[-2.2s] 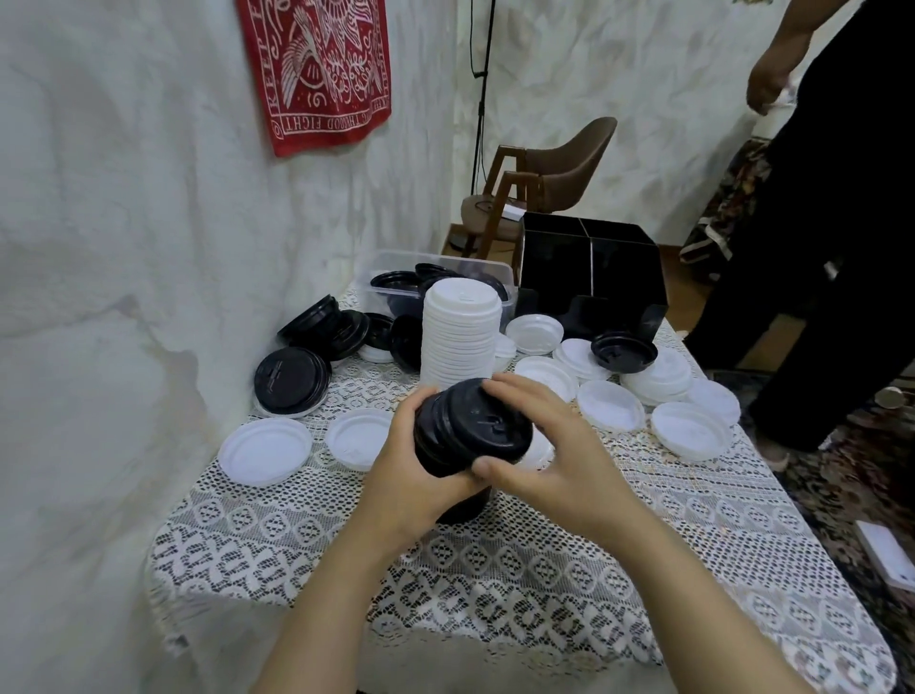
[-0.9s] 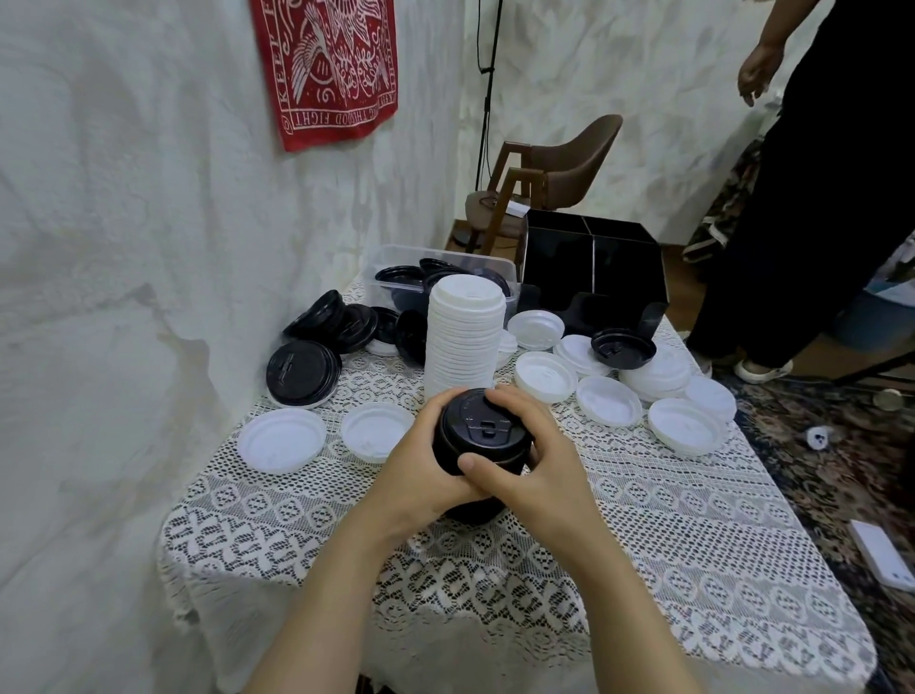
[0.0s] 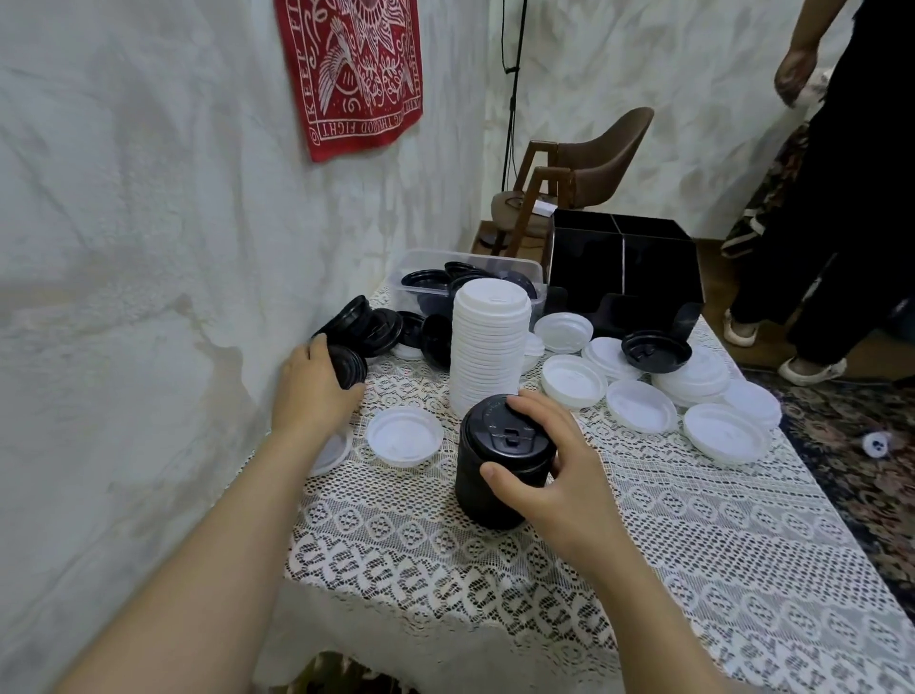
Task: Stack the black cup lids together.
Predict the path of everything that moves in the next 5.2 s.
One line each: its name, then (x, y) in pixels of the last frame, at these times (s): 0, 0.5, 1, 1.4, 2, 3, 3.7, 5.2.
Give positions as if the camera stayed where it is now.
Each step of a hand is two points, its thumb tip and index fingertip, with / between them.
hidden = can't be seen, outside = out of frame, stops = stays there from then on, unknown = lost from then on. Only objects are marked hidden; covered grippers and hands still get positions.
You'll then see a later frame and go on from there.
black cup lid: (343, 368) (407, 426) (403, 467) (404, 466) (415, 395) (502, 425) stops
black cup lid: (656, 351) (656, 351) (656, 351) (656, 351) (656, 351) (656, 351) (656, 351) (620, 491)
left hand: (363, 382)/(319, 336) (438, 420)/(403, 388) (383, 507)/(414, 407) (412, 514)/(399, 400) (436, 448)/(414, 351) (514, 460)/(507, 386) (525, 466)/(514, 401) (524, 465)/(508, 390)
right hand: (480, 470)/(501, 399) (479, 468)/(500, 399) (477, 468)/(500, 399) (480, 469)/(501, 399) (478, 472)/(511, 392) (517, 441)/(519, 391) (539, 415)/(541, 374) (593, 479)/(638, 419)

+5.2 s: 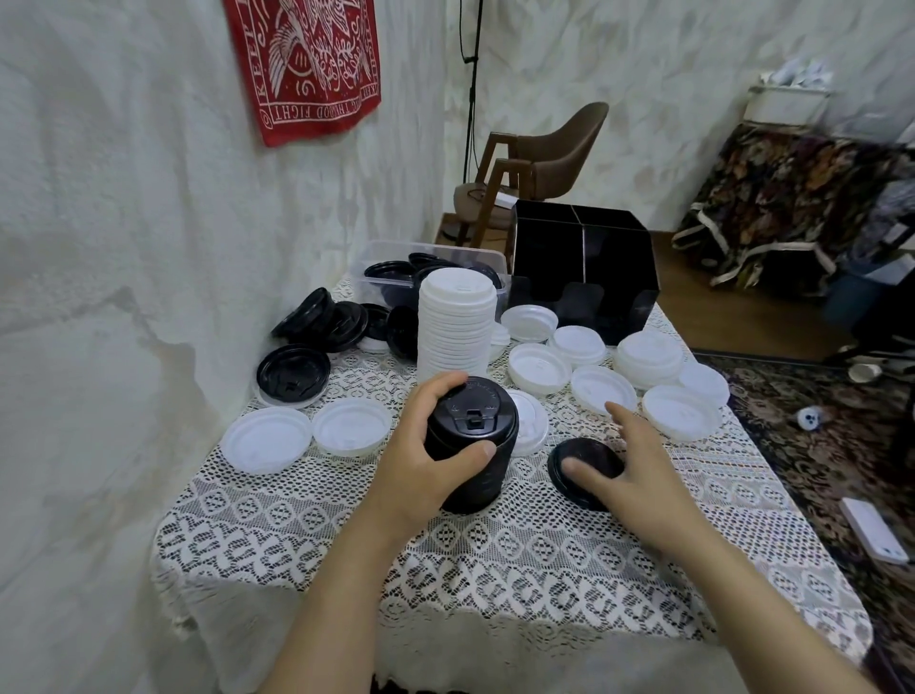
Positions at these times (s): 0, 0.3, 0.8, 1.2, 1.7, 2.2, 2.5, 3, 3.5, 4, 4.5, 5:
black cup lid: (586, 472) (593, 443) (480, 402) (474, 406) (471, 408) (474, 423) stops
black cup lid: (293, 372) (293, 372) (293, 372) (293, 372) (293, 372) (293, 372) (293, 372) (293, 372) (293, 367) (309, 367) (368, 433) (379, 449)
left hand: (494, 451)/(476, 379) (511, 457)/(473, 373) (512, 463)/(455, 364) (509, 461)/(458, 362) (456, 431)/(464, 372) (446, 445)/(474, 391) (438, 445)/(466, 394) (428, 412)/(440, 376) (313, 377)/(305, 389) (322, 378)/(318, 384) (335, 429)/(335, 401) (384, 486)/(373, 401)
right hand: (560, 462)/(601, 402) (555, 464)/(595, 399) (469, 451)/(463, 366) (466, 453)/(440, 374) (452, 444)/(442, 376) (454, 459)/(450, 391) stops

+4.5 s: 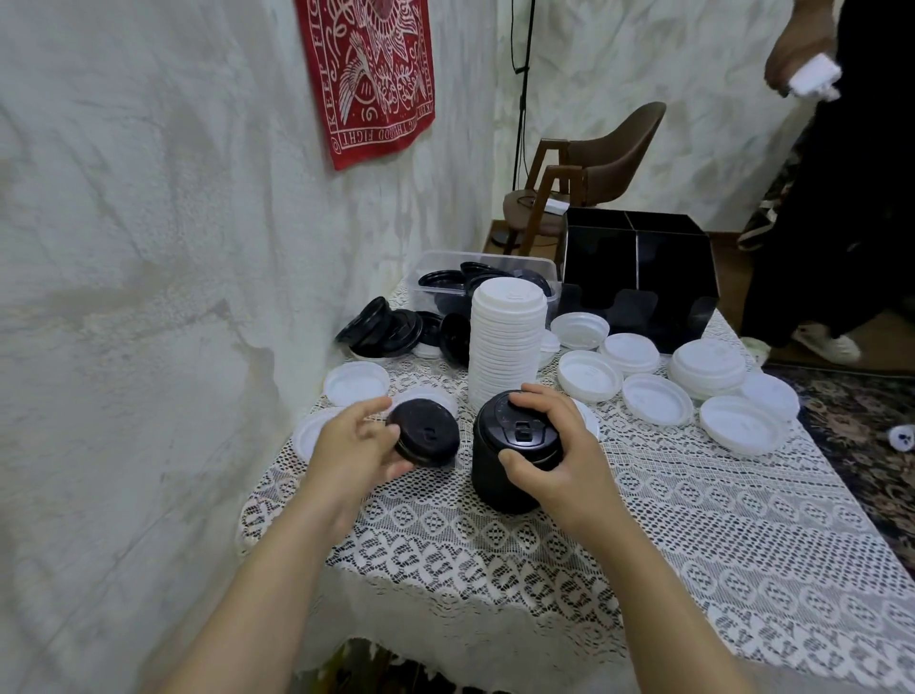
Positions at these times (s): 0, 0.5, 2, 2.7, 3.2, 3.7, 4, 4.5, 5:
black cup lid: (423, 432) (433, 449) (525, 418) stops
black cup lid: (363, 321) (363, 321) (363, 321) (363, 321) (363, 321) (377, 310) (377, 304) (397, 393) (400, 406)
black cup lid: (396, 332) (396, 332) (396, 332) (396, 332) (396, 332) (407, 325) (412, 321) (452, 413) (442, 419)
left hand: (394, 428)/(393, 402) (437, 483)/(427, 403) (521, 453)/(523, 381) (511, 460)/(527, 391) (411, 366)/(394, 313) (397, 347)/(391, 320) (388, 346)/(384, 324) (436, 463)/(438, 415) (415, 429)/(406, 403)
right hand: (501, 458)/(503, 399) (498, 459)/(502, 398) (509, 462)/(525, 386) (531, 447)/(525, 395) stops

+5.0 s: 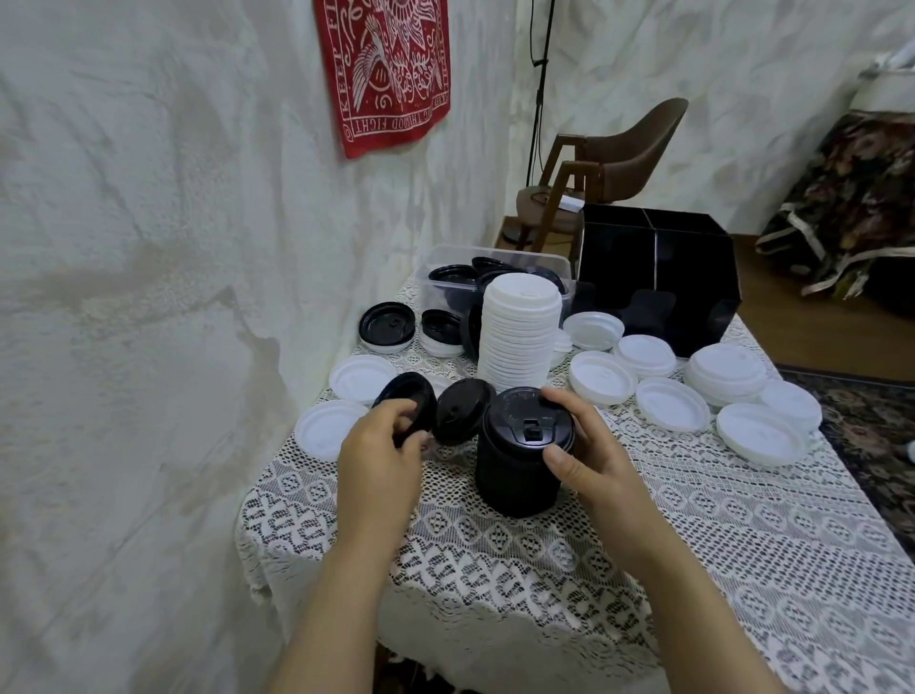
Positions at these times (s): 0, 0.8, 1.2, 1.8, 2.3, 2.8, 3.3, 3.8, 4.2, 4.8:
black cup lid: (406, 403) (410, 392) (422, 434) (436, 437) (467, 387) (524, 413) stops
left hand: (421, 427)/(413, 400) (397, 399)/(379, 375) (392, 413)/(404, 396) (452, 466)/(423, 389) (490, 417)/(454, 356) (545, 445)/(515, 371) (547, 448)/(509, 373) (545, 457)/(515, 376) (427, 451)/(416, 399) (389, 429)/(360, 384)
right hand: (538, 453)/(536, 394) (532, 453)/(534, 393) (539, 455)/(534, 392) (538, 454)/(536, 393) (532, 452)/(533, 392) (531, 464)/(530, 391) (541, 432)/(540, 375) (538, 441)/(538, 391) stops

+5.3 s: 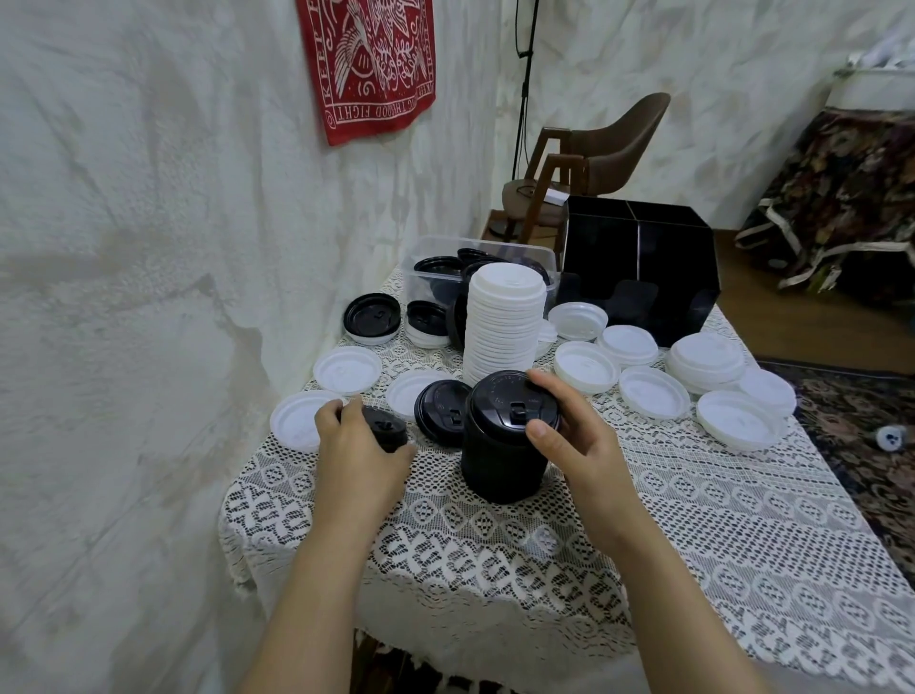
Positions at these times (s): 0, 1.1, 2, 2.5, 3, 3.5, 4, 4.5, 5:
black cup lid: (377, 429) (505, 378) (515, 397) (517, 402) (514, 400) (514, 400) hidden hidden hidden
black cup lid: (445, 412) (445, 412) (445, 412) (445, 412) (444, 411) (431, 391) (513, 385) (514, 396) (514, 399)
left hand: (410, 442)/(357, 396) (535, 419)/(482, 338) (538, 438)/(506, 357) (534, 441)/(511, 364) (444, 424)/(421, 360) (448, 410)/(412, 358) (527, 426)/(499, 350) (529, 440)/(504, 363) (491, 431)/(511, 379)
right hand: (526, 428)/(523, 375) (534, 412)/(520, 372) (542, 408)/(522, 362) (543, 424)/(526, 377) (509, 443)/(519, 369) (499, 443)/(508, 382) (540, 415)/(550, 335) (531, 425)/(520, 369) (519, 435)/(512, 381)

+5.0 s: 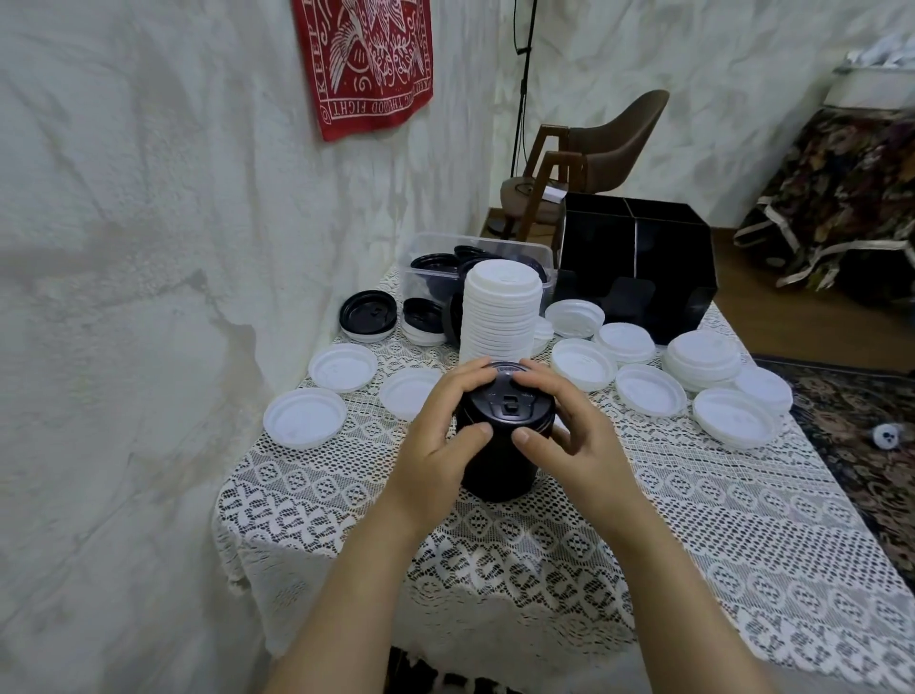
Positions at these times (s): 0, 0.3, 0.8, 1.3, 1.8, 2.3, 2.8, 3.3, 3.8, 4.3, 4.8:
black cup lid: (452, 321) (452, 321) (452, 321) (452, 321) (441, 318) (408, 375) (417, 398) (416, 374) (501, 368) (513, 390) (510, 391)
left hand: (485, 429)/(506, 376) (483, 432)/(503, 384) (481, 432)/(503, 382) (434, 325)/(425, 294) (436, 337)/(441, 310) (365, 417)/(396, 410) (455, 412)/(399, 359) (435, 416)/(414, 341) (498, 437)/(516, 332) (498, 445)/(517, 358) (481, 434)/(516, 363)
right hand: (513, 433)/(507, 378) (510, 436)/(508, 384) (507, 440)/(507, 388) (496, 445)/(503, 383) (497, 443)/(504, 382) (498, 444)/(502, 383) (495, 444)/(502, 383) (492, 442)/(503, 382) (493, 445)/(519, 361) (510, 435)/(527, 353) (497, 434)/(504, 371)

